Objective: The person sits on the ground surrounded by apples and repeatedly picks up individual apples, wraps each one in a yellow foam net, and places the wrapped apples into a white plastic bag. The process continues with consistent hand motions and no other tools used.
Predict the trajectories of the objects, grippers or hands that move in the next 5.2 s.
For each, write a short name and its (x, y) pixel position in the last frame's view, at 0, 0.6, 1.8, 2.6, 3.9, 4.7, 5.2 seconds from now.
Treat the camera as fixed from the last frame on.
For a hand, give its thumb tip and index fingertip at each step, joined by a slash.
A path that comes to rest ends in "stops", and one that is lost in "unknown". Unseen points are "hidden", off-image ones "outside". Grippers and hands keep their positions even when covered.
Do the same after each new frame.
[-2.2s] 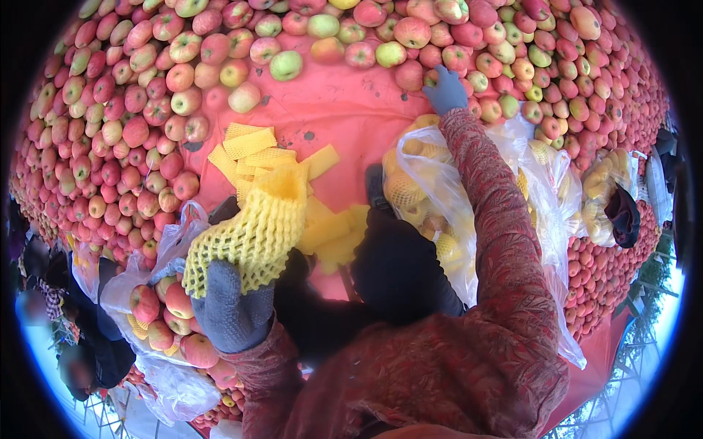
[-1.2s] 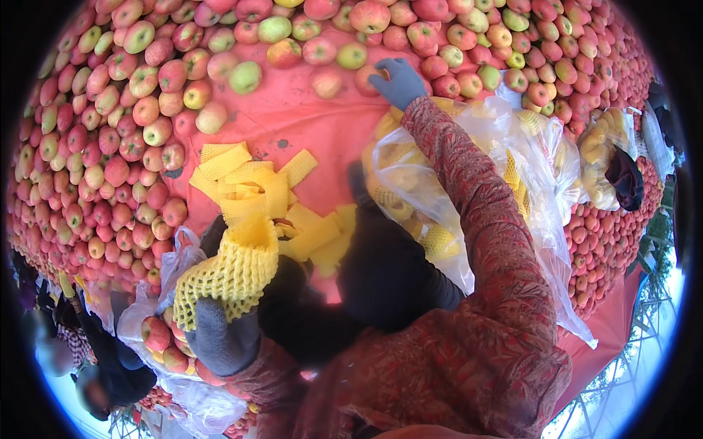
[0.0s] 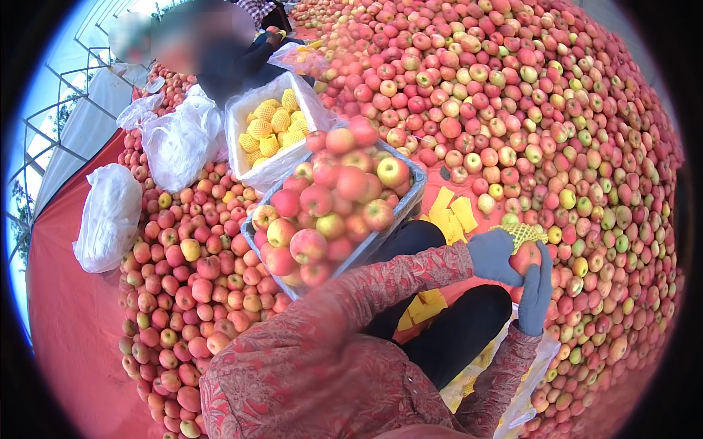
yellow foam net: (524, 233) (478, 334) (513, 398) (521, 369) hidden hidden hidden
red apple: (525, 258) (480, 311) (513, 398) (519, 371) hidden hidden hidden
white plastic bag of wrapped apples: (489, 379) (489, 379) (485, 400) (488, 381) (519, 420) (450, 433) (447, 420)
left hand: (517, 284)/(503, 258) (457, 324)/(490, 306) (477, 374)/(508, 363) (507, 344)/(516, 333) (569, 322)/(567, 318) outside/(496, 438) (513, 434)/(522, 433)
right hand: (540, 268)/(544, 250) (453, 304)/(471, 286) (502, 401)/(524, 395) (507, 382)/(515, 377) outside unknown

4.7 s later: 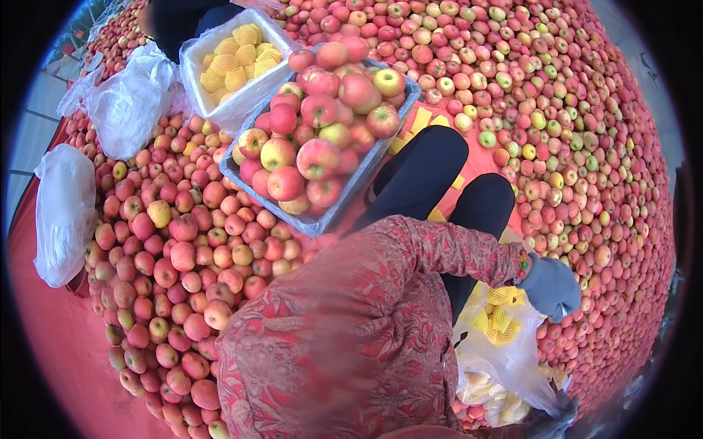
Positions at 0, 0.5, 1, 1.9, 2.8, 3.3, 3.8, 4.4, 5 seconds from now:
white plastic bag of wrapped apples: (500, 329) (495, 316) (503, 293) (507, 286) (489, 289) (493, 277) (491, 286) (508, 272) (494, 270)
left hand: (554, 322)/(556, 311) (566, 304)/(570, 304) (553, 248)/(549, 245) (540, 280)/(535, 282) (523, 245)/(518, 255) (509, 306)/(506, 301) (502, 277)/(499, 273) (521, 289)/(509, 278) (494, 297)/(488, 288)
right hand: (571, 411)/(576, 396) (552, 295)/(544, 290) (558, 288)/(545, 276) (530, 283)/(539, 277) (477, 351)/(465, 353) (495, 300)/(506, 297) (514, 305)/(504, 301) (519, 302)/(503, 310) (511, 314)/(503, 310)

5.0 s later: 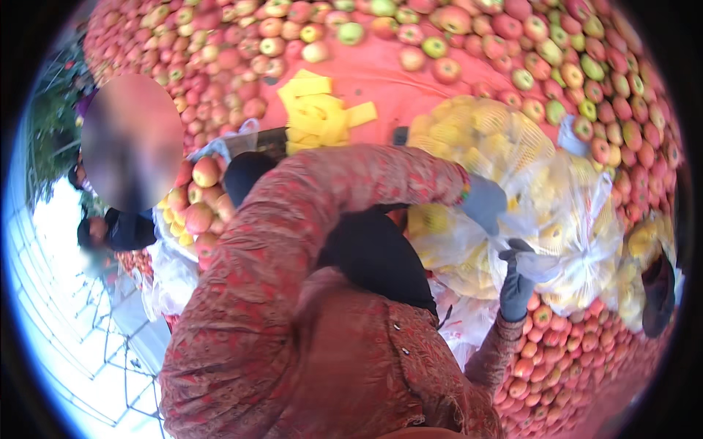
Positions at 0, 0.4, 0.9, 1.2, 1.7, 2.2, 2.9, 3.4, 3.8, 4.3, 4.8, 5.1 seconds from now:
white plastic bag of wrapped apples: (475, 198) (482, 215) (495, 205) (482, 200) (477, 204) (483, 218) (487, 211) (487, 210) (481, 215) (478, 199) (487, 210) (485, 216)
left hand: (491, 237)/(487, 218) (502, 239)/(491, 231) (510, 229)/(501, 223) (513, 218)/(503, 214) (496, 194)/(487, 190) (522, 221)/(516, 215) (503, 214)/(509, 203) (495, 205)/(501, 200) (500, 210)/(505, 205) (496, 196)/(503, 191) (503, 187)/(505, 181) (488, 234)/(497, 221)
right hand: (521, 259)/(511, 252) (530, 204)/(532, 178) (521, 205)/(530, 185) (495, 231)/(502, 211) (516, 219)/(507, 227) (510, 209)/(503, 208) (504, 227)/(505, 220) (508, 204)/(516, 197) (508, 211)/(513, 207) (513, 221)/(501, 221) (491, 262)/(496, 250) (495, 222)/(516, 207)

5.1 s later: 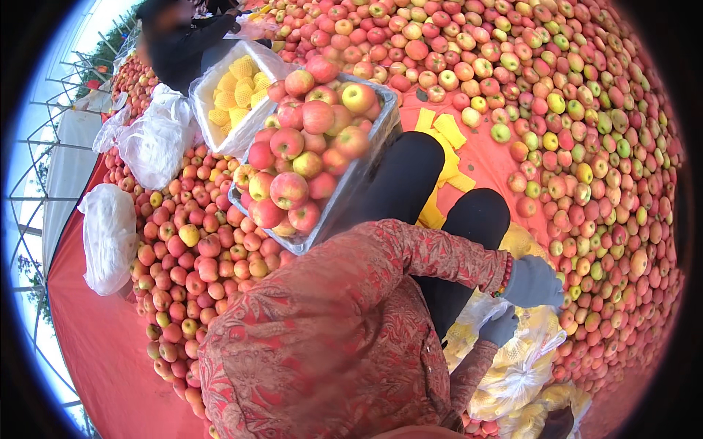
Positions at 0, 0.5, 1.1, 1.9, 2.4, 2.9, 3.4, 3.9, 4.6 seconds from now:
white plastic bag of wrapped apples: (489, 307) (511, 303) (485, 301) (490, 291) (544, 279) (610, 213) (605, 185) (592, 321) (540, 390)
left hand: (542, 301)/(548, 297) (440, 190)/(447, 184) (411, 177)/(424, 171) (423, 53)/(420, 61) (526, 37)/(522, 43) (651, 207)/(651, 208) (647, 184)/(643, 168) (617, 371)/(621, 355) (545, 421)/(549, 415)
right hand: (493, 315)/(513, 312) (489, 311)/(496, 304) (475, 320)/(475, 335) (495, 307)/(487, 309) (564, 312)/(555, 315) (660, 200)/(659, 213) (654, 180)/(652, 196) (614, 374)/(610, 371) (545, 427)/(542, 426)

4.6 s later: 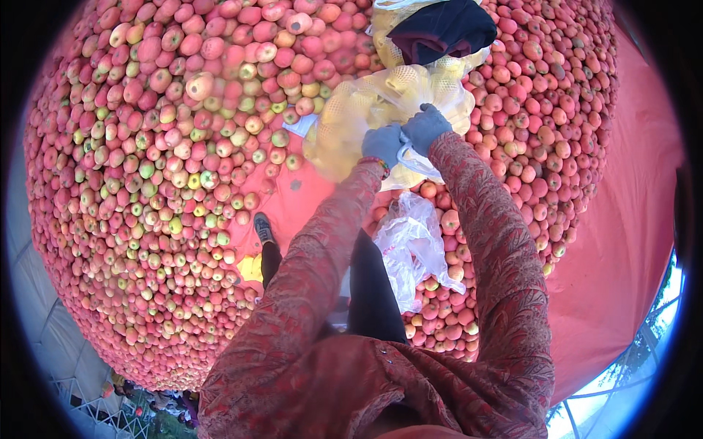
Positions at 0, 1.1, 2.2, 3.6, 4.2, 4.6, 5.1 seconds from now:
white plastic bag of wrapped apples: (384, 121) (373, 136) (335, 174) stops
yellow foam net: hidden hidden (273, 334) (283, 279) (274, 304) (283, 319) (299, 331)
left hand: (405, 144)/(398, 137) (352, 257)/(355, 251) (311, 334)/(306, 326) (265, 309)/(261, 307) (264, 295)/(261, 293) (279, 313)/(272, 310) (293, 326)/(291, 316)
right hand: (413, 138)/(414, 138) (410, 146)/(401, 130) (321, 224)/(317, 222) (318, 259)/(313, 254) (269, 279)/(270, 278) (275, 299)/(273, 297) (280, 320)/(280, 316)

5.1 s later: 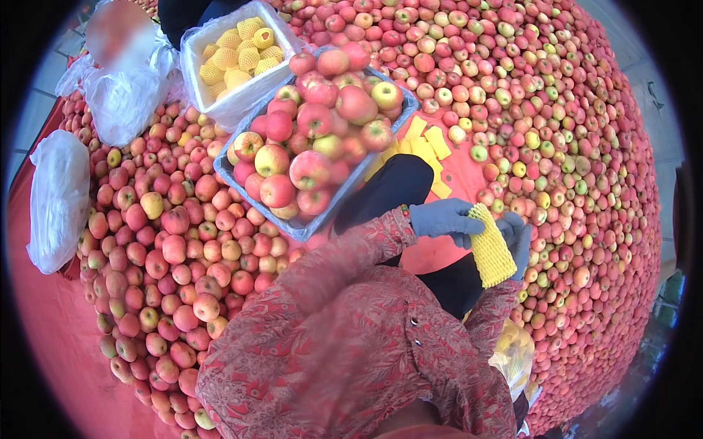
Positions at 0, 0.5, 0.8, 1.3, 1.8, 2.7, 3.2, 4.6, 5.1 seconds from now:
yellow foam net: (490, 246) (439, 188) (354, 243) (251, 179) (302, 160) (365, 157) (378, 156) (401, 247) (404, 191)
large red apple: (310, 170) (310, 170) (310, 170) (314, 169) (342, 180) (357, 178) (388, 166) (399, 245) (415, 200)
left hand: (481, 227)/(482, 232) (402, 170)/(415, 172) (353, 251)/(374, 223) (288, 202)/(272, 178) (351, 221)/(338, 154) (357, 192)/(355, 156) (395, 193)/(367, 137) (407, 221)/(397, 212) (428, 229)/(413, 168)
right hand: (513, 230)/(498, 219) (425, 192)/(427, 173) (342, 197)/(342, 193) (316, 173)/(321, 153) (378, 154)/(357, 159) (385, 198)/(392, 191) (410, 169)/(402, 130) (417, 217)/(400, 210) (441, 189)/(435, 152)

